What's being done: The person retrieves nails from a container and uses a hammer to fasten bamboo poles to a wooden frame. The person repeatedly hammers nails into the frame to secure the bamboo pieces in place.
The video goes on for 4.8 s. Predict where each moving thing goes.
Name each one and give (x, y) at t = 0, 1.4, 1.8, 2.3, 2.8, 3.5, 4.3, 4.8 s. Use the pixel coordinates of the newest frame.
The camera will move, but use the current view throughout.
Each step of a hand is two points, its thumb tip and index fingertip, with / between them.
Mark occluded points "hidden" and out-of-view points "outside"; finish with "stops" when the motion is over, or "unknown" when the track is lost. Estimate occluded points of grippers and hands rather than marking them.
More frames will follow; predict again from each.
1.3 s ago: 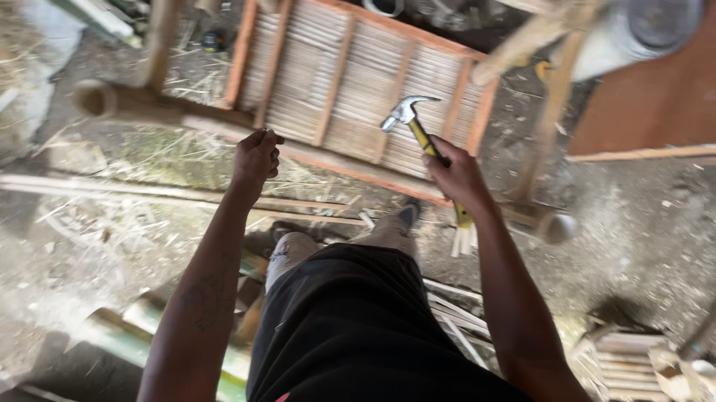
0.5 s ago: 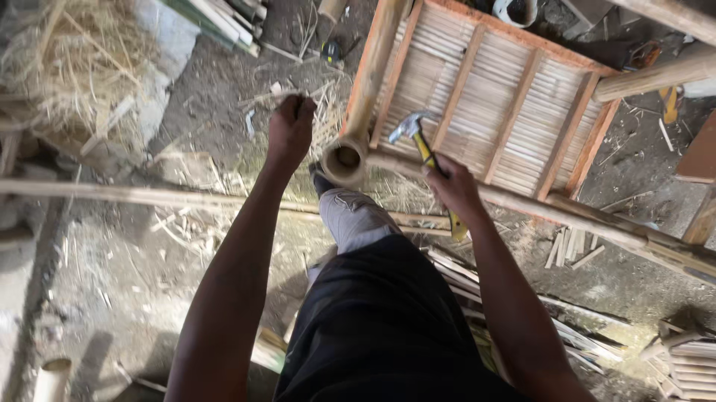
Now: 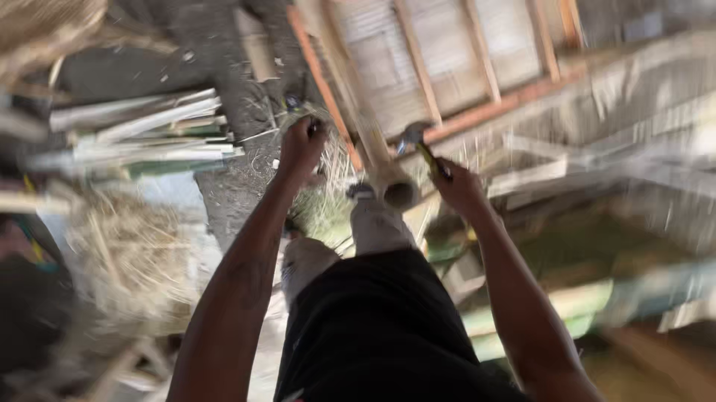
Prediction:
claw hammer with yellow and black handle: (434, 165) (408, 198) (403, 204) (397, 197) (396, 189) (323, 192) (364, 179) (484, 150)
small bunch of steel nails: hidden hidden hidden hidden hidden (281, 67) (323, 119) (403, 97)
left hand: (326, 123)/(322, 126) outside outside outside outside (284, 63)/(285, 62) (337, 113)/(340, 121) (417, 93)/(412, 96)
right hand: (431, 172)/(435, 157) (399, 194)/(412, 192) (392, 196)/(396, 204) (384, 192)/(387, 195) (387, 181)/(386, 186) (306, 183)/(312, 190) (343, 171)/(348, 178) (471, 150)/(479, 145)

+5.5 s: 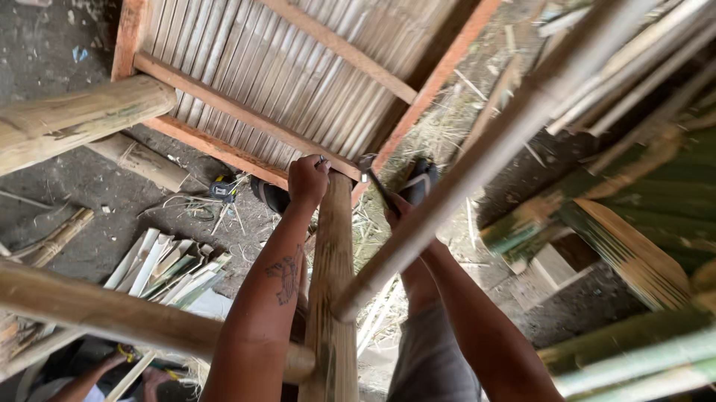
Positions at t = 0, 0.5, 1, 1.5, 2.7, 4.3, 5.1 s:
claw hammer with yellow and black handle: (386, 198) (340, 173) (378, 176) (382, 141) (404, 114) (405, 122) (405, 103)
small bunch of steel nails: (323, 162) (311, 154) (333, 143) (345, 152) hidden hidden hidden
left hand: (327, 162)/(322, 164) (309, 151)/(309, 148) (337, 141)/(335, 140) (350, 152)/(347, 149) (355, 202)/(327, 197) stops
right hand: (384, 210)/(387, 193) (349, 182)/(342, 170) (382, 182)/(382, 176) (383, 151)/(388, 165) (403, 145)/(403, 160) (398, 159)/(399, 159) (391, 137)/(388, 156)

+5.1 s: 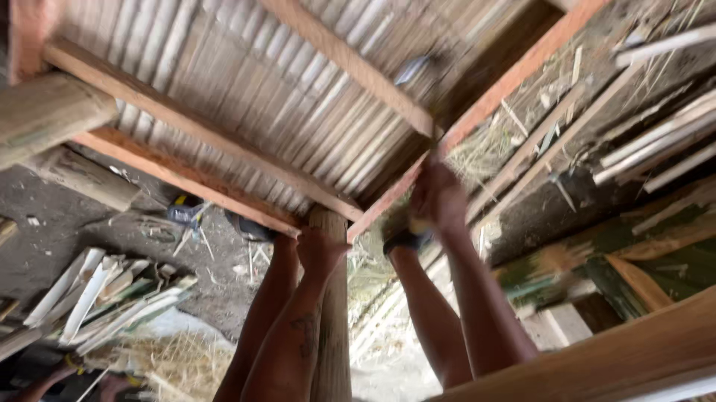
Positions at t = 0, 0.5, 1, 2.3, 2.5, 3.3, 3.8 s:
claw hammer with yellow and black handle: (431, 140) (405, 196) (408, 203) (405, 220) (533, 166) (438, 201) (393, 218)
left hand: (352, 246)/(321, 235) (328, 191)/(325, 196) (358, 191)/(358, 189) (349, 258)/(314, 237) (351, 252)/(322, 238) (349, 252)/(325, 241) (350, 252)/(330, 244)
right hand: (408, 183)/(400, 204) (406, 211)/(402, 229) (407, 213)/(405, 231) (415, 215)/(415, 224) (443, 200)/(443, 210) (414, 213)/(414, 215) (398, 222)/(400, 224)

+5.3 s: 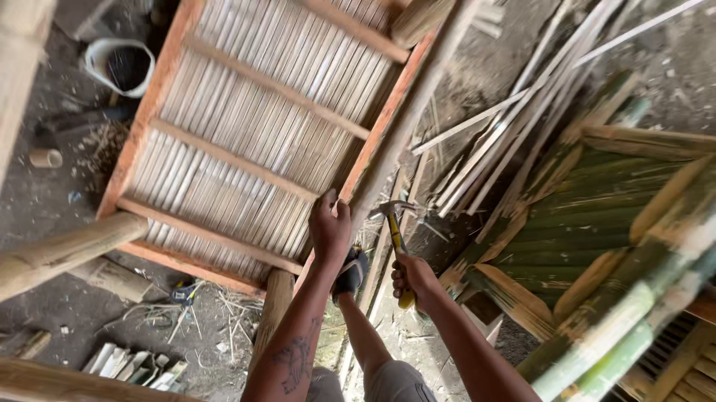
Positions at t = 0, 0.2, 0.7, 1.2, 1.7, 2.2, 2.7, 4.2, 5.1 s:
claw hammer with yellow and black handle: (398, 246) (441, 236) (678, 108) outside outside outside outside outside outside
left hand: (344, 198)/(339, 193) (392, 189)/(386, 178) (540, 45)/(536, 41) outside outside outside outside outside outside
right hand: (401, 253)/(398, 266) (442, 240)/(439, 260) (666, 127)/(664, 154) outside outside outside outside outside outside

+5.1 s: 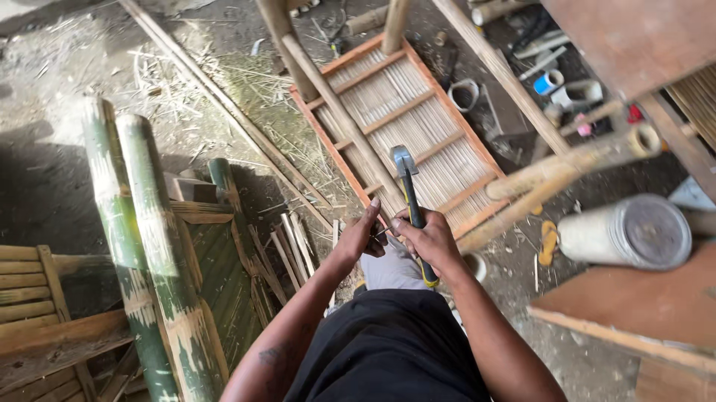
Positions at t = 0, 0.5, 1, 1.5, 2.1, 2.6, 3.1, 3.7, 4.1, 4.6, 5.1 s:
claw hammer with yellow and black handle: (414, 210) (310, 34) outside outside outside outside outside outside outside outside outside
small bunch of steel nails: (380, 233) (298, 57) outside outside outside outside outside outside outside outside outside
left hand: (374, 201)/(380, 233) (299, 57)/(305, 80) outside outside outside outside outside outside outside outside outside
right hand: (394, 222)/(394, 222) (296, 42)/(301, 50) outside outside outside outside outside outside outside outside outside

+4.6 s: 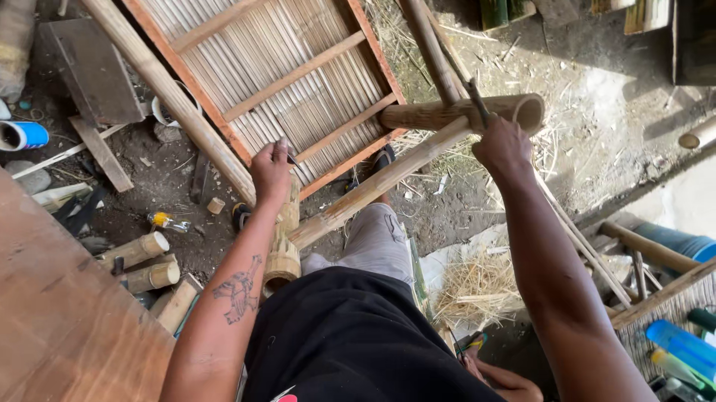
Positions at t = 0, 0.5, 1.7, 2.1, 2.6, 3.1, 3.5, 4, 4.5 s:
claw hammer with yellow and black handle: (484, 115) (489, 116) (285, 154) (294, 162) (275, 127) (280, 139) (310, 181) (280, 99) (280, 122)
small bunch of steel nails: (292, 159) (305, 148) (252, 154) (273, 157) (281, 160) (278, 156) hidden hidden hidden
left hand: (283, 139)/(288, 156) (296, 128)/(300, 141) (248, 144)/(250, 150) (271, 153)/(269, 154) (281, 158)/(280, 159) (279, 157)/(278, 158) (267, 160)/(269, 161) (294, 186)/(270, 181) (291, 186)/(271, 183)
right hand: (488, 145)/(486, 123) (504, 157)/(498, 125) (285, 155)/(294, 165) (294, 162)/(303, 168) (274, 130)/(282, 142) (283, 145)/(290, 155) (308, 182)/(307, 188) (276, 113)/(281, 123) (273, 127)/(282, 140)

